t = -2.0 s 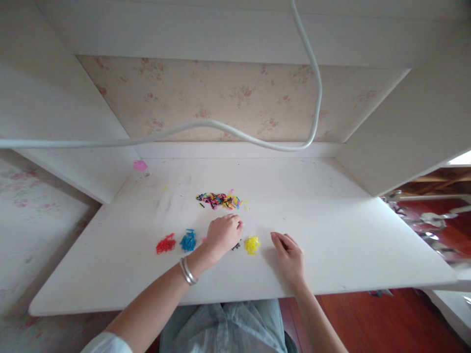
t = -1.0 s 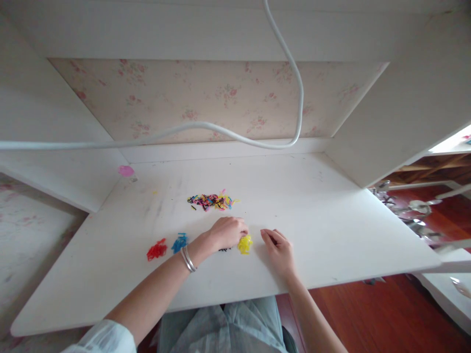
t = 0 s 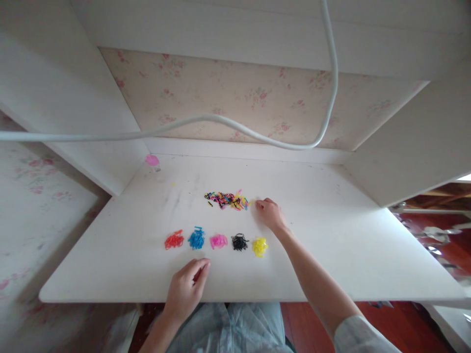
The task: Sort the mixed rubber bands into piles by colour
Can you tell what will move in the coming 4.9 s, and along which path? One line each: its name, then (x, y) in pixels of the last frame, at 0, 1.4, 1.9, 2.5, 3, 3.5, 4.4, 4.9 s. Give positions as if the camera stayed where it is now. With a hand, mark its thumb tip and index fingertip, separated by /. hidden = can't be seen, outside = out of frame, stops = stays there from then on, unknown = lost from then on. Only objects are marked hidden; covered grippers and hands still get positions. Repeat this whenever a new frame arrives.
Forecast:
yellow rubber band: (254, 201) (264, 238) hidden hidden hidden hidden hidden hidden
blue rubber band: (246, 207) (246, 207) (246, 207) (249, 207) (243, 211) (194, 233) hidden hidden
left hand: (206, 269)/(211, 264) (210, 268)/(214, 264) (227, 248)/(230, 248) (249, 209)/(246, 208) (241, 213)/(240, 213) (191, 236)/(192, 235) (176, 258)/(177, 254) (179, 259)/(180, 254)
right hand: (259, 206)/(255, 204) (267, 237)/(263, 237) (266, 242)/(263, 238) (277, 233)/(271, 237) (279, 233)/(274, 241) (275, 234)/(271, 240) (255, 209)/(251, 206) (252, 206)/(250, 207)

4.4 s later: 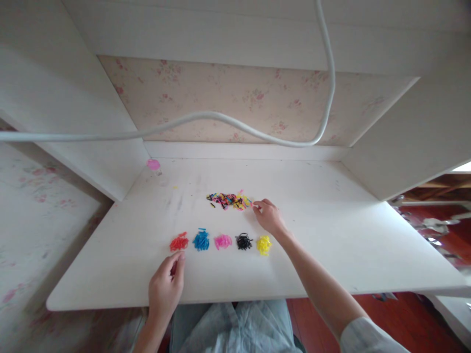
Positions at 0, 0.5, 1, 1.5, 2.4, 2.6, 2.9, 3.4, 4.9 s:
yellow rubber band: (252, 203) (252, 202) (257, 203) (257, 202) (255, 205) (265, 222) (268, 238) hidden hidden
left hand: (182, 260)/(182, 256) (185, 261)/(185, 255) (186, 261)/(186, 256) (186, 262)/(186, 256) (186, 263)/(187, 257) (188, 263)/(188, 258) (187, 259)/(188, 256) (237, 230)/(238, 233) (225, 229)/(222, 236)
right hand: (258, 208)/(253, 205) (255, 205)/(252, 206) (260, 203)/(258, 206) (261, 203)/(258, 205) (258, 205)/(256, 207) (267, 221)/(266, 223) (272, 238)/(269, 239) (281, 236)/(277, 237) (284, 236)/(277, 237)

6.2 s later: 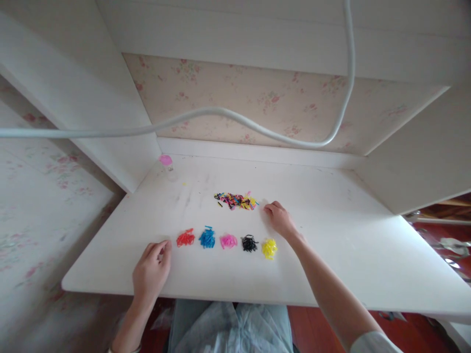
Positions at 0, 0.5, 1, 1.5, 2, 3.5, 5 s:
pink rubber band: (264, 209) (233, 235) hidden hidden hidden hidden hidden
red rubber band: hidden hidden hidden hidden (231, 207) (183, 236) hidden
left hand: (169, 246)/(167, 244) (172, 249)/(172, 246) (173, 249)/(172, 246) (201, 239)/(202, 238) (235, 214)/(230, 213) (182, 239)/(182, 236) (171, 248)/(171, 244)
right hand: (267, 209)/(264, 210) (237, 235)/(233, 239) (245, 229)/(240, 232) (285, 229)/(281, 229) (288, 229)/(281, 229) (284, 232)/(280, 232) (251, 213)/(248, 216)

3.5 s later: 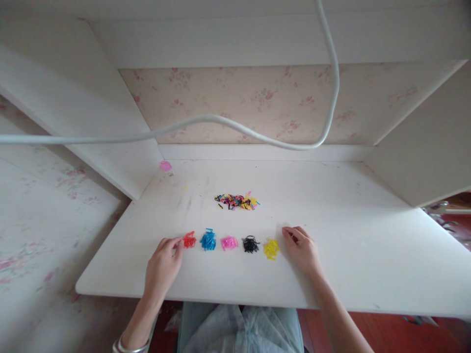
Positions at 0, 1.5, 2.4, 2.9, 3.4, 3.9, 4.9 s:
red rubber band: hidden (247, 211) (192, 233) hidden hidden hidden hidden
left hand: (182, 243)/(182, 239) (171, 251)/(173, 247) (170, 251)/(173, 247) (175, 246)/(177, 242) (219, 213)/(216, 214) (222, 207)/(220, 207) (217, 201)/(216, 203)
right hand: (285, 231)/(282, 232) (249, 214)/(247, 217) (194, 235)/(198, 240) (267, 229)/(265, 233) (286, 231)/(281, 234) stops

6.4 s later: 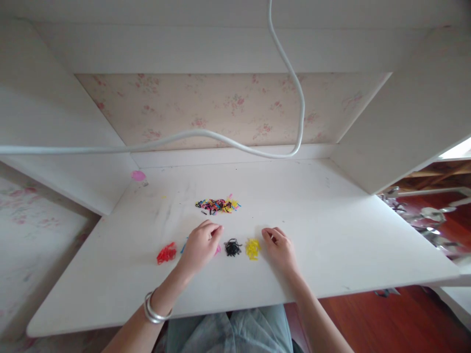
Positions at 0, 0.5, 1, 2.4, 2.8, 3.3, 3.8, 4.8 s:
black rubber band: hidden hidden hidden hidden hidden (205, 213) (228, 241) hidden
left hand: (223, 229)/(222, 240) (205, 275)/(194, 296) (204, 275)/(195, 297) (210, 253)/(206, 266) (211, 219)/(208, 219) (206, 214)/(206, 215) (226, 241)/(226, 245) (171, 269)/(172, 264)
right hand: (265, 232)/(261, 234) (220, 221)/(217, 223) (202, 214)/(204, 216) (271, 238)/(268, 240) (277, 246)/(272, 248) (276, 244)/(271, 246) (275, 244)/(270, 246) (256, 229)/(253, 231)

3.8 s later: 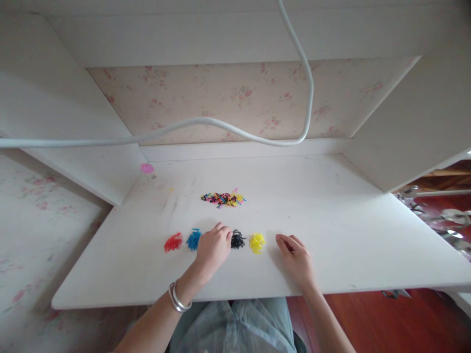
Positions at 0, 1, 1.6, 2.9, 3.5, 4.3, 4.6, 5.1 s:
yellow rubber band: hidden hidden (239, 199) (248, 199) (260, 237) hidden hidden hidden
yellow rubber band: hidden hidden hidden hidden hidden (238, 204) (241, 206) (254, 235)
left hand: (231, 233)/(230, 237) (177, 257)/(179, 253) (173, 257)/(175, 254) (177, 258)/(178, 253) (195, 247)/(197, 244) (240, 209)/(238, 208) (242, 212)/(240, 212) (253, 235)/(251, 241)
right hand: (280, 238)/(274, 241) (261, 223)/(257, 226) (241, 201)/(240, 204) (251, 199)/(249, 201) (267, 237)/(262, 237) (273, 236)/(265, 236) stops

